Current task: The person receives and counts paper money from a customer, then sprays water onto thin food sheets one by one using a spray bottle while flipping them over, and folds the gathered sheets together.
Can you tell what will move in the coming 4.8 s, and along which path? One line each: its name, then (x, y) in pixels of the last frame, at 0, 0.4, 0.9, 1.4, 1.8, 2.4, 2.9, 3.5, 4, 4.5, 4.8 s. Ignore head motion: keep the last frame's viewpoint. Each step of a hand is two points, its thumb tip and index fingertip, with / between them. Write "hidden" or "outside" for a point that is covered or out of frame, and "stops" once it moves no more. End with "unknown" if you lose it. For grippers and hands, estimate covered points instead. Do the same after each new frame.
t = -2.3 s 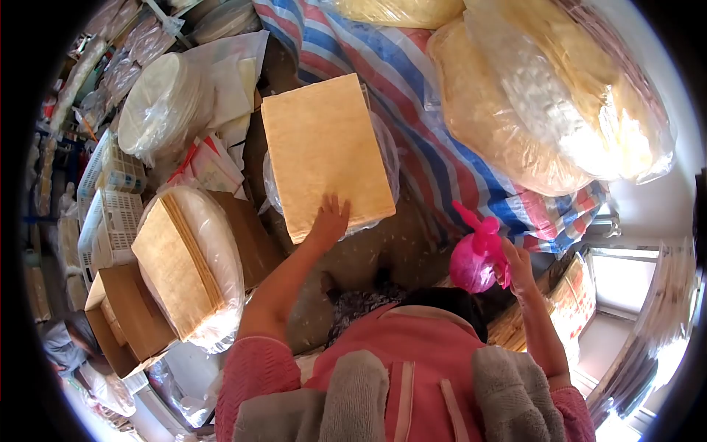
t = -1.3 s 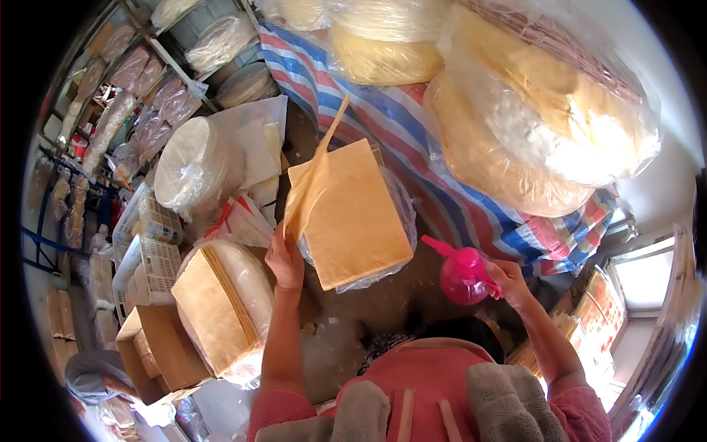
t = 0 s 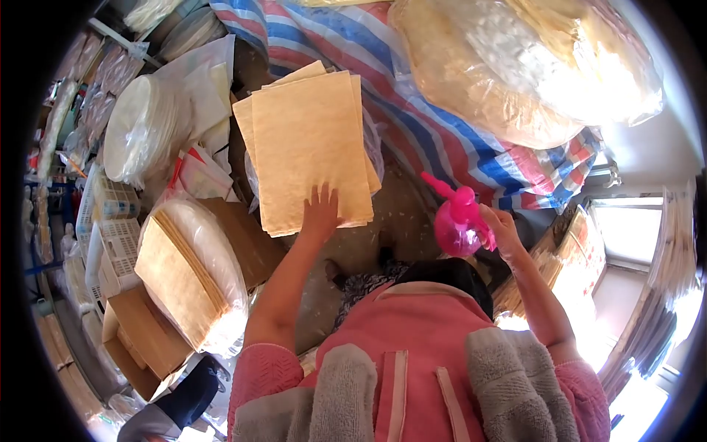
pink spray bottle: (461, 222) (457, 221) (460, 219) (416, 210) (394, 199) (324, 199) (333, 243) (359, 212) (428, 216) (424, 198) (381, 228)
thin tan food sheet: (308, 152) (309, 151) (307, 144) (221, 149) (275, 185) (225, 212) (166, 293) stops
thin tan food sheet: hidden hidden hidden hidden hidden (282, 185) (282, 185) (282, 185) (282, 185) (283, 149) (162, 176)
left hand: (344, 223)/(335, 189) (337, 221)/(341, 190) (305, 194)/(307, 176) (183, 220)/(183, 203) (264, 243)/(264, 231) (233, 257)/(229, 250) (188, 326)/(188, 324) (228, 273)/(206, 279) (300, 245)/(275, 233) (283, 207)/(277, 191) (139, 267)/(135, 255)
right hand: (484, 206)/(477, 227) (481, 205)/(471, 224) (481, 203)/(475, 223) (464, 188)/(460, 218) (396, 159)/(400, 181) (332, 133)/(340, 167) (353, 178)/(351, 219) (371, 171)/(376, 193) (424, 179)/(439, 205) (469, 167)/(454, 195) (465, 181)/(451, 213)

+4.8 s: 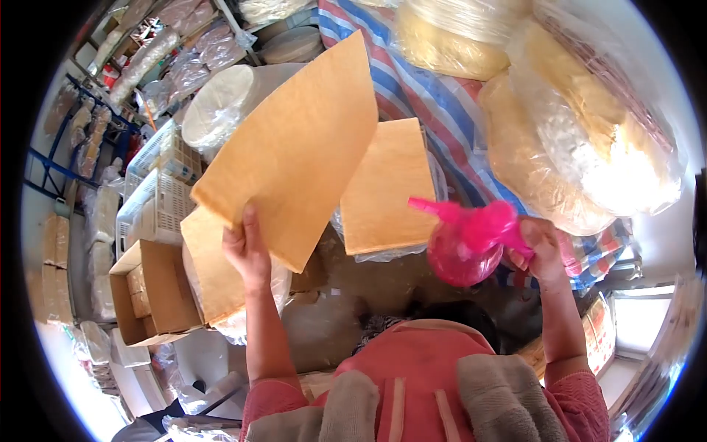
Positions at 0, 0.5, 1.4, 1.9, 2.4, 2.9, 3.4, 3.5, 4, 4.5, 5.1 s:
pink spray bottle: (470, 243) (329, 288) (414, 273) (445, 229) (494, 263) (505, 261) (503, 266) (504, 265) (488, 260) (442, 219) (285, 270)
thin tan food sheet: (293, 155) (185, 219) (222, 253) (218, 250) (218, 250) (218, 250) (218, 250) (218, 250) (218, 250) (218, 250) hidden
thin tan food sheet: (389, 186) (389, 186) (389, 186) (389, 186) (389, 186) (386, 182) (382, 186) (383, 191) (383, 174) (233, 152) (197, 244)
left hand: (250, 211)/(249, 201) (156, 284)/(154, 276) (213, 304)/(211, 305) (297, 260)/(280, 245) (398, 249)/(397, 215) (394, 238)/(400, 221) (397, 247)/(402, 232) (399, 258)/(406, 244) (354, 198)/(356, 190) (162, 233)/(172, 232) (178, 303)/(180, 298)
right hand: (527, 221)/(513, 244) (354, 254)/(360, 273) (453, 234)/(437, 254) (462, 205)/(456, 218) (506, 239)/(503, 257) (526, 244)/(517, 260) (524, 250)/(514, 266) (524, 250)/(514, 266) (509, 245)/(500, 264) (506, 207)/(485, 222) (329, 240)/(323, 273)

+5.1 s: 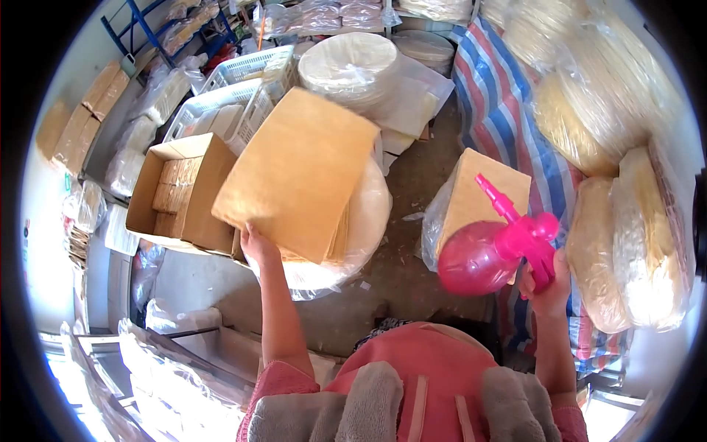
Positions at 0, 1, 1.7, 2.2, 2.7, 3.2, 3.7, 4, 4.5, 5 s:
pink spray bottle: (492, 252) (550, 273) (563, 322) (562, 322) (563, 325) (560, 326) (561, 325) (563, 321) (598, 267) (524, 260)
thin tan food sheet: (296, 172) (313, 195) (313, 195) (313, 195) (313, 195) (313, 195) (313, 195) (313, 195) (313, 195) hidden
thin tan food sheet: (482, 199) (482, 199) (482, 199) (482, 199) (482, 199) (482, 199) (491, 216) (508, 213) (494, 142) (392, 146)
left hand: (250, 221)/(256, 218) (417, 243)/(413, 222) (483, 274)/(495, 251) (487, 269)/(497, 256) (489, 267)/(497, 250) (492, 269)/(498, 250) (495, 262)/(505, 251) (511, 230)/(518, 219) (499, 157)/(497, 151) (351, 176)/(355, 173)
right hand: (563, 247)/(533, 268) (569, 260)/(558, 269) (580, 313)/(568, 323) (581, 316)/(569, 326) (579, 319)/(567, 328) (576, 321)/(565, 331) (576, 320)/(565, 331) (577, 318)/(566, 330) (622, 283)/(608, 290) (576, 255)/(559, 271)

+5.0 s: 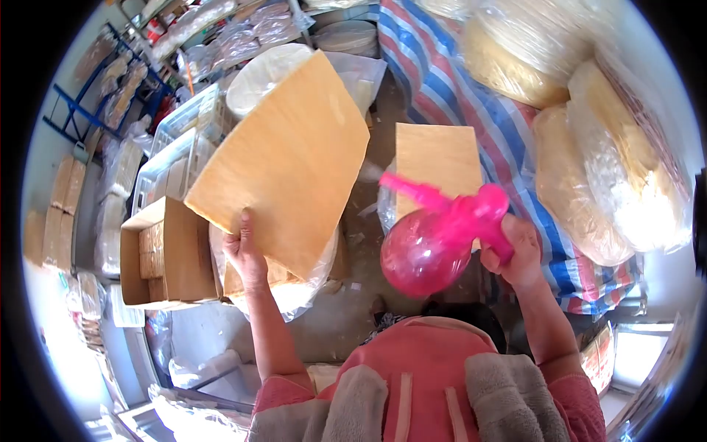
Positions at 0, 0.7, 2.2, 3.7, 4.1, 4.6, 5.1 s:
pink spray bottle: (436, 243) (473, 269) (547, 268) (526, 248) (523, 251) stops
thin tan food sheet: (285, 166) (253, 228) (290, 210) stops
thin tan food sheet: (437, 166) (437, 166) (446, 184) (456, 175) (454, 176) stops
left hand: (244, 215)/(250, 209) (243, 277)/(240, 275) (447, 236)/(455, 219) (452, 218)/(458, 210) (447, 219)/(454, 212) (447, 221)/(453, 215) (445, 232)/(448, 221)
right hand: (506, 218)/(489, 242) (517, 239)/(498, 262) (563, 257)/(555, 274) (537, 231)/(529, 245) (532, 234)/(524, 240) (530, 237)/(521, 245) (525, 240)/(519, 246)

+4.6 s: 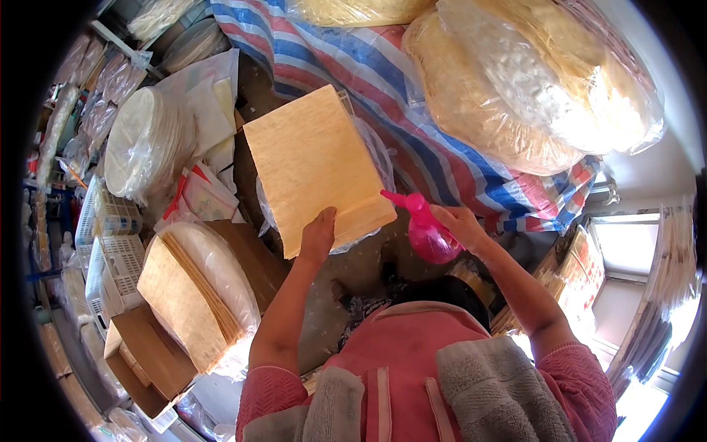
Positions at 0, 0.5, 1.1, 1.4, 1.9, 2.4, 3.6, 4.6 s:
pink spray bottle: (431, 231) (433, 232) (425, 236) (423, 239) (425, 236) (261, 347) (375, 251) (413, 236)
thin tan food sheet: (314, 167) (314, 169) (315, 171) (312, 172) (167, 193) (145, 285) (178, 307) (178, 307)
thin tan food sheet: hidden hidden hidden hidden (296, 179) (296, 179) (296, 179) (300, 200)
left hand: (330, 222)/(333, 212) (336, 230)/(334, 217) (335, 226)/(336, 211) (293, 202)/(295, 187) (131, 298)/(121, 282) (141, 353)/(135, 344) (227, 315)/(208, 315) (345, 257)/(336, 231)
right hand: (434, 208)/(429, 215) (430, 213)/(427, 217) (424, 217)/(421, 224) (422, 224)/(420, 235) (514, 219)/(481, 241) (298, 313)/(304, 336) (369, 222)/(384, 237) (439, 204)/(436, 233)

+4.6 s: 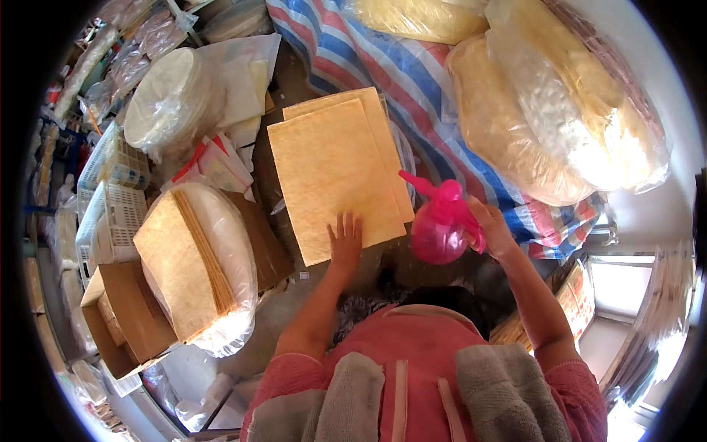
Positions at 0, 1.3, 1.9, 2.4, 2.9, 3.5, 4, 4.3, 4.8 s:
pink spray bottle: (443, 225) (238, 316) (381, 285) (415, 256) (454, 219) (444, 233) (439, 248) (436, 244) (455, 242)
thin tan food sheet: (333, 180) (139, 262) (177, 269) (174, 265) stops
thin tan food sheet: hidden (300, 181) (300, 181) (300, 181) (345, 167) (350, 162) stops
left hand: (360, 247)/(357, 218) (137, 322)/(133, 316) (187, 320)/(190, 320) (193, 312)/(184, 320) (318, 238)/(320, 249) (307, 232)/(307, 238) (319, 231)/(303, 226) (370, 223)/(368, 199) (371, 227)/(369, 199)
right hand: (471, 200)/(463, 226) (287, 276)/(279, 307) (419, 246)/(405, 267) (413, 226)/(420, 241) (477, 189)/(470, 210) (466, 223)/(462, 240) (439, 233)/(438, 244) (441, 231)/(438, 241) (462, 232)/(456, 241)

